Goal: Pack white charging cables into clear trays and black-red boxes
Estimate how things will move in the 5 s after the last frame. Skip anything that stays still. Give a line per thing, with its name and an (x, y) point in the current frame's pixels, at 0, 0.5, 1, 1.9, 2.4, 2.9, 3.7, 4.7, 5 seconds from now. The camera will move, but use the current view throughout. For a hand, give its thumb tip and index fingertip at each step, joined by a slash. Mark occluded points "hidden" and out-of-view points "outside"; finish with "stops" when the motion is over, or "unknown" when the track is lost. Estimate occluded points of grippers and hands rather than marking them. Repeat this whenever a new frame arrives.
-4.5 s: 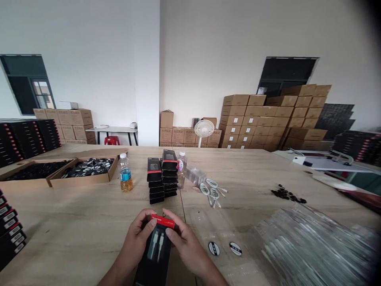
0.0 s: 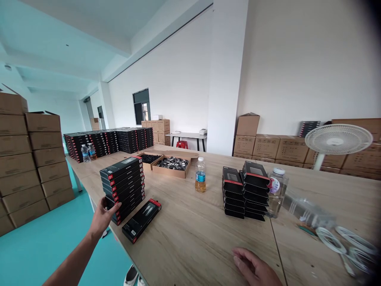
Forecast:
black-red box with cable inside: (142, 220) (142, 220) (142, 216) (162, 199) stops
coiled white charging cable: hidden hidden hidden (356, 259) (356, 259) (348, 254) (252, 246) (268, 253) (262, 250)
left hand: (119, 201)/(114, 195) (119, 200)/(112, 194) (135, 236)/(145, 224) (222, 217)/(221, 220) (225, 225)/(223, 227) (233, 231)/(229, 240) (250, 252)/(245, 260) (256, 246)/(246, 266) (254, 242)/(243, 259)

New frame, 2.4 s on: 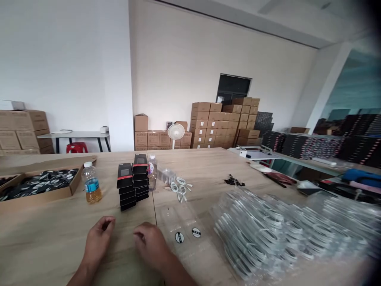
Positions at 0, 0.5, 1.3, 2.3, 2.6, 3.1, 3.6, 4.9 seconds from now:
coiled white charging cable: (176, 190) (174, 188) (130, 225) (139, 222) (137, 222) (133, 224) (136, 217) (157, 213)
clear plastic tray with round sticker: (175, 227) (175, 227) (175, 227) (175, 227) (175, 227) (175, 227) (175, 227) (140, 231)
left hand: (115, 219)/(115, 221) (123, 219)/(119, 230) (132, 229)/(129, 239) (133, 222)/(129, 244) (133, 219)/(128, 239) (135, 218)/(130, 238) unknown
right hand: (137, 236)/(132, 235) (175, 186)/(178, 186) (133, 222)/(132, 218) (141, 219)/(143, 227) (142, 221)/(137, 228) (141, 217)/(139, 219) (143, 213)/(142, 213) (152, 213)/(155, 217)

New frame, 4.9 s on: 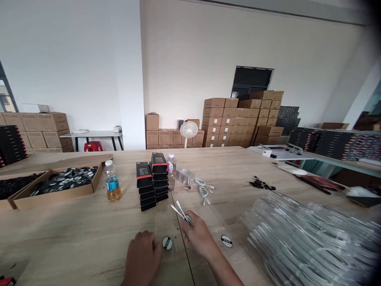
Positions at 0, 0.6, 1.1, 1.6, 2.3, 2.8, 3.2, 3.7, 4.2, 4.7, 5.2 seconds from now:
coiled white charging cable: (186, 220) (178, 233) (173, 243) (176, 230) (167, 253) (161, 240) (162, 236) (162, 249) (163, 256) (145, 236) (143, 240)
clear plastic tray with round sticker: (166, 237) (157, 241) (155, 247) (155, 242) (155, 244) (152, 236) (153, 230) (154, 242) (156, 249) (142, 243) (140, 243)
left hand: (158, 243)/(156, 251) (155, 225)/(143, 209) (156, 222)/(156, 228) (155, 223)/(142, 209) (155, 223)/(152, 225) (153, 222)/(148, 229) (152, 221)/(146, 220) (154, 223)/(151, 218) (160, 224)/(155, 225) (139, 215)/(137, 219) (134, 215)/(133, 220)
right hand: (179, 218)/(182, 223) (171, 221)/(174, 229) (166, 225)/(167, 238) (168, 226)/(170, 233) (160, 238)/(162, 245) (157, 241)/(156, 248) (160, 232)/(157, 236) (160, 228)/(158, 235) (160, 234)/(164, 243) (158, 244)/(148, 234) (153, 242)/(152, 230)

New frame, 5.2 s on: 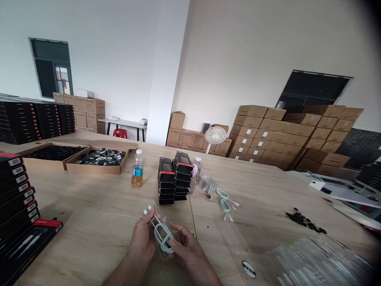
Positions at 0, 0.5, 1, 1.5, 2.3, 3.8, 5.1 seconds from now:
coiled white charging cable: (161, 234) (158, 229) (166, 243) (170, 249) (169, 250) (172, 259) (179, 262)
clear plastic tray with round sticker: (161, 237) (159, 230) (166, 238) (170, 244) (169, 244) (172, 253) (180, 256)
left hand: (156, 207)/(154, 211) (153, 205)/(152, 210) (167, 212)/(164, 216) (172, 216)/(169, 222) (172, 219)/(169, 217) (179, 226)/(180, 223) (166, 180)/(166, 178)
right hand: (172, 240)/(170, 227) (167, 234)/(172, 222) (170, 238)/(170, 226) (167, 245)/(167, 227) (171, 243)/(176, 214) (179, 229)/(182, 209) (189, 222)/(187, 212)

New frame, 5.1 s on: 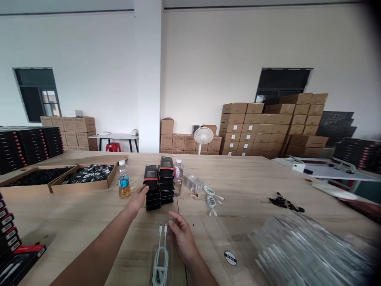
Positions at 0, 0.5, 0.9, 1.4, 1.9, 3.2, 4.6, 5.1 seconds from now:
coiled white charging cable: (161, 261) (166, 256) (161, 253) (160, 257) (158, 254) (158, 252) (159, 260) (161, 261)
empty black-red box: (151, 173) (109, 257) (107, 262) (103, 250) stops
left hand: (148, 185)/(149, 183) (102, 218)/(108, 213) (121, 234)/(109, 220) (160, 234)/(162, 227) (165, 236)/(162, 214) (166, 233)/(168, 228) (167, 238)/(167, 218) (167, 238)/(169, 223)
right hand: (169, 220)/(169, 212) (176, 217)/(176, 211) (178, 215)/(180, 213) (178, 217)/(179, 213) (167, 224)/(165, 214) (166, 224)/(169, 229) (169, 222)/(169, 223) (168, 222)/(166, 222)

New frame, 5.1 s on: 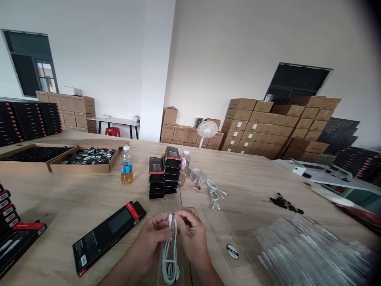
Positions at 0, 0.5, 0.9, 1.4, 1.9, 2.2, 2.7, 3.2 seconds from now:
coiled white charging cable: (170, 254) (171, 246) (168, 249) (165, 250) (168, 248) (166, 250) stops
left hand: (178, 232)/(178, 216) (174, 223)/(173, 209) (172, 226)/(168, 208) (173, 227)/(168, 210) (173, 226)/(168, 206) (173, 226)/(168, 206) (171, 227)/(166, 207) (171, 228)/(165, 203)
right hand: (177, 215)/(174, 215) (174, 217)/(168, 208) (181, 212)/(178, 200) (182, 211)/(181, 205) (179, 216)/(174, 213) (177, 219)/(172, 211) (179, 219)/(173, 214) (175, 225)/(175, 226)

